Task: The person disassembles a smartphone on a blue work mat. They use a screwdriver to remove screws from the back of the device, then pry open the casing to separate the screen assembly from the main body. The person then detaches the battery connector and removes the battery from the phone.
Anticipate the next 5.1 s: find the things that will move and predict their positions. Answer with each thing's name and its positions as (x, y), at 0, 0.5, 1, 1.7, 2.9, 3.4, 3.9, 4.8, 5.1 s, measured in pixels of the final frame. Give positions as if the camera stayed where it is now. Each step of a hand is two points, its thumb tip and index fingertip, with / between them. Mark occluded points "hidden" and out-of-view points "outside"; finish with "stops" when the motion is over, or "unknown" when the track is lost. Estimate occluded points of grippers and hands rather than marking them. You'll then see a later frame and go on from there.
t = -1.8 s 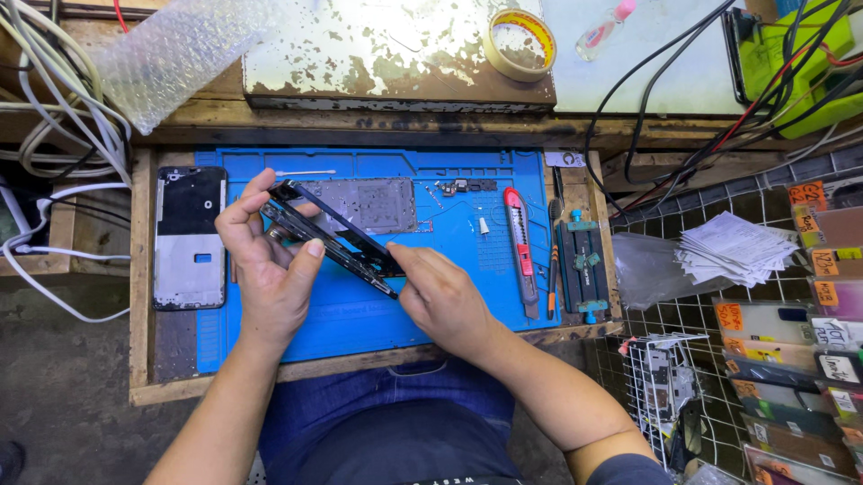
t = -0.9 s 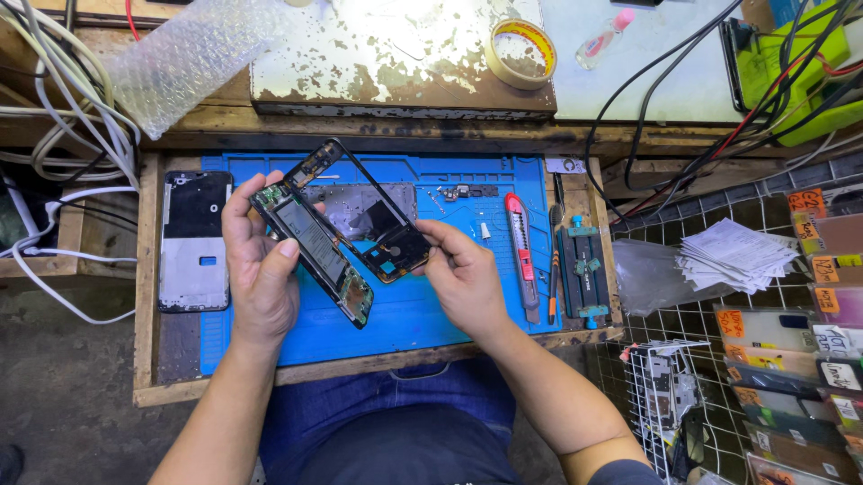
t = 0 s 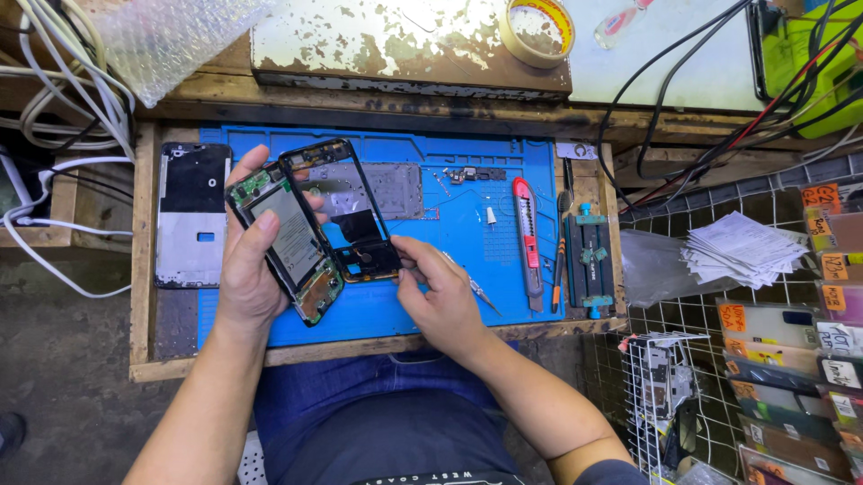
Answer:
opened smartphone body with battery and circuit boards: (286, 244) (284, 253) (282, 259) (283, 261) (275, 256) (280, 260) (285, 261) stops
left hand: (274, 217)/(262, 150) (292, 230)/(261, 162) (302, 240)/(265, 171) (309, 243)/(274, 176) (275, 232)/(256, 167) (288, 237)/(269, 170) (299, 237)/(279, 172) (301, 233)/(276, 170) (300, 231)/(273, 170)
right hand: (404, 274)/(396, 238) (388, 275)/(391, 239) (335, 286)/(338, 264) (326, 283)/(327, 274) (391, 260)/(386, 237) (366, 265)/(374, 214) (323, 260)/(316, 234) (322, 252)/(309, 241) (323, 253)/(311, 243)

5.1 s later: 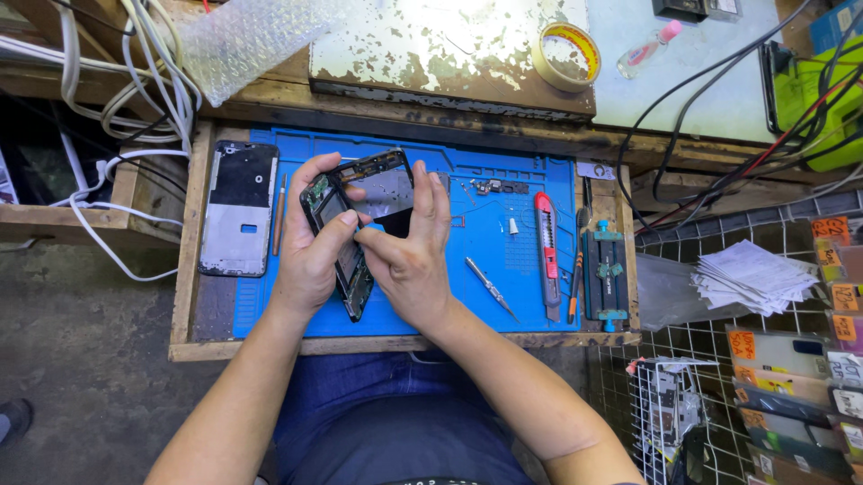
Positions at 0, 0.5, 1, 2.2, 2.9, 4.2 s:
left hand: (350, 216)/(331, 160) (350, 215)/(332, 160) (351, 215)/(333, 160) (372, 223)/(348, 168) (367, 215)/(344, 161) (357, 211)/(342, 162)
right hand: (364, 241)/(356, 229) (365, 240)/(359, 232) (371, 243)/(371, 211) (376, 250)/(367, 226) stops

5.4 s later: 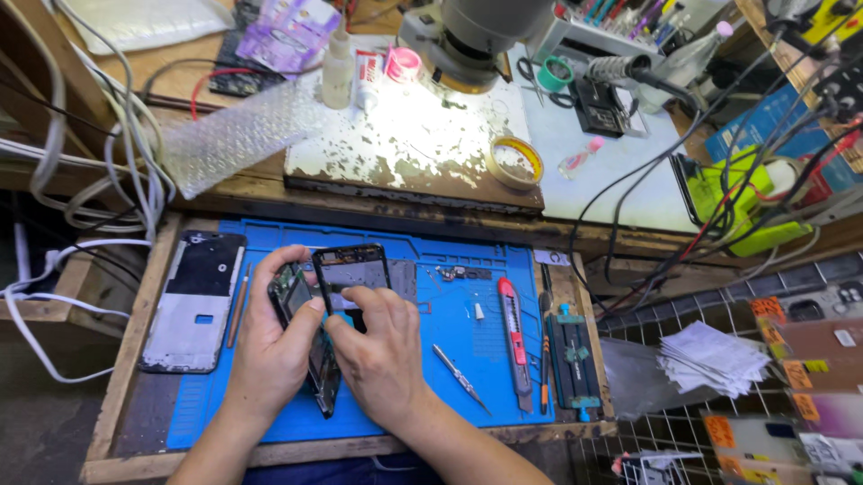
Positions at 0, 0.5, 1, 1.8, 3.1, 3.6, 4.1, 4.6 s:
left hand: (317, 306)/(301, 259) (311, 313)/(293, 270) (310, 316)/(291, 273) (308, 317)/(286, 275) (302, 317)/(284, 270) (295, 313)/(292, 264) (303, 317)/(297, 265) (307, 319)/(297, 268)

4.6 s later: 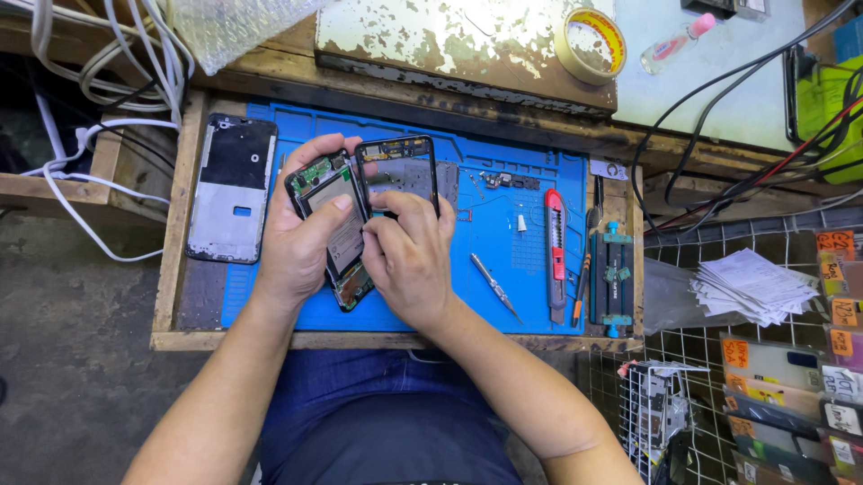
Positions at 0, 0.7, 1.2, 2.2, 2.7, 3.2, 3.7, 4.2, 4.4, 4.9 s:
opened smartphone body with battery and circuit boards: (333, 229) (335, 236) (332, 236) (330, 248) stops
black phone midframe: (401, 205) (401, 213) (400, 218) (403, 233) (401, 235) stops
left hand: (348, 202)/(336, 142) (353, 207)/(347, 152) (356, 185)/(360, 152) (358, 201)/(341, 191) (357, 204)/(343, 192) (357, 206)/(343, 193) (356, 205)/(342, 194) (355, 204)/(340, 193) (355, 206)/(340, 194) (353, 206)/(335, 200)
right hand: (367, 239)/(368, 228) (368, 243)/(373, 236) (364, 246)/(369, 237) (369, 258)/(370, 252) (371, 263)/(372, 258) (373, 267)/(373, 262) (374, 274)/(375, 267) (381, 277)/(379, 270) stops

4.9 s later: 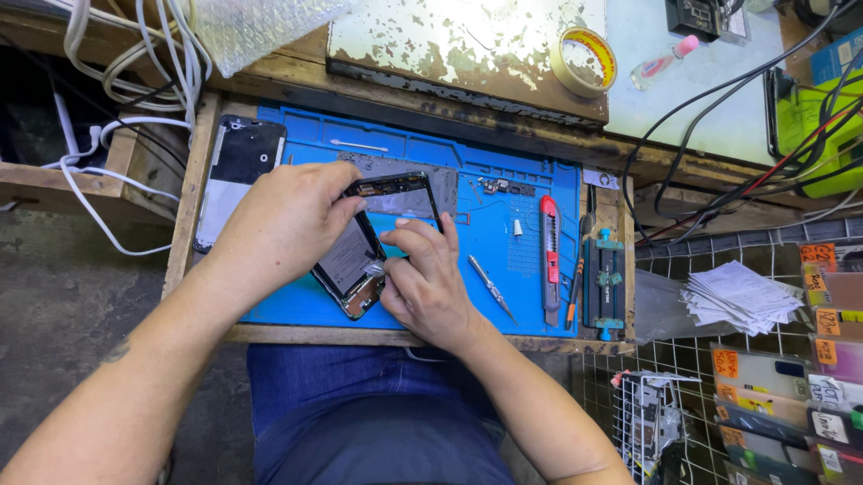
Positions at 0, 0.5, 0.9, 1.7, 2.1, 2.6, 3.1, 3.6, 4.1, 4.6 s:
opened smartphone body with battery and circuit boards: (334, 248) (335, 249) (336, 249) (332, 252) (303, 258) (209, 288) (177, 299) (343, 244) (435, 222) (458, 189)
black phone midframe: (401, 233) (400, 233) (399, 233) (396, 225) (423, 190) (327, 190) (263, 218) (286, 214) stops
left hand: (362, 205)/(345, 198) (359, 203)/(344, 193) (360, 203)/(344, 195) (354, 203)/(344, 193) (305, 205)/(307, 175) (151, 233)/(149, 193) (113, 241)/(109, 197) (296, 193)/(295, 171) (425, 253)/(402, 205) (459, 239)/(445, 174)
right hand: (387, 280)/(389, 271) (390, 279)/(390, 269) (394, 279)/(392, 267) (396, 270)/(394, 256) (414, 231)/(415, 219) (315, 226)/(315, 215) (284, 237)/(274, 217) (434, 207)/(421, 187) (485, 206)/(482, 174) (513, 161)/(506, 129)

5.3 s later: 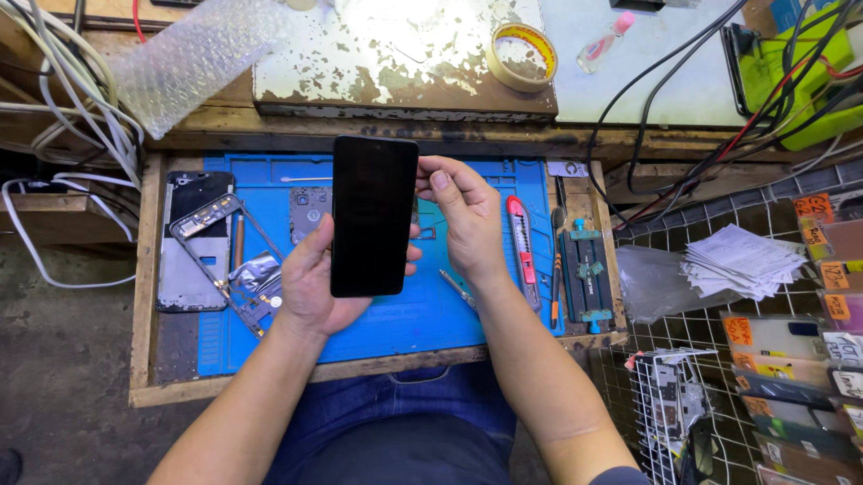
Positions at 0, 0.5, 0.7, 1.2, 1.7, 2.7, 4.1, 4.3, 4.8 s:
opened smartphone body with battery and circuit boards: (374, 217) (401, 233) (391, 223) (375, 222) (367, 210) (375, 221) (333, 208) (322, 207) (317, 209)
left hand: (321, 215)/(391, 202) (417, 273)/(367, 207) (405, 261)/(356, 203) (393, 259)/(345, 203) (394, 242)/(341, 186) (381, 238)/(388, 196) (258, 199)/(352, 172) (239, 199)/(336, 163) (224, 200)/(337, 163)
right hand: (437, 174)/(422, 159) (464, 168)/(427, 165) (468, 169)/(424, 172) (423, 192)/(411, 174) (397, 220)/(402, 157) (411, 200)/(419, 160) (374, 233)/(374, 204) (354, 269)/(346, 243) (390, 227)/(384, 211)

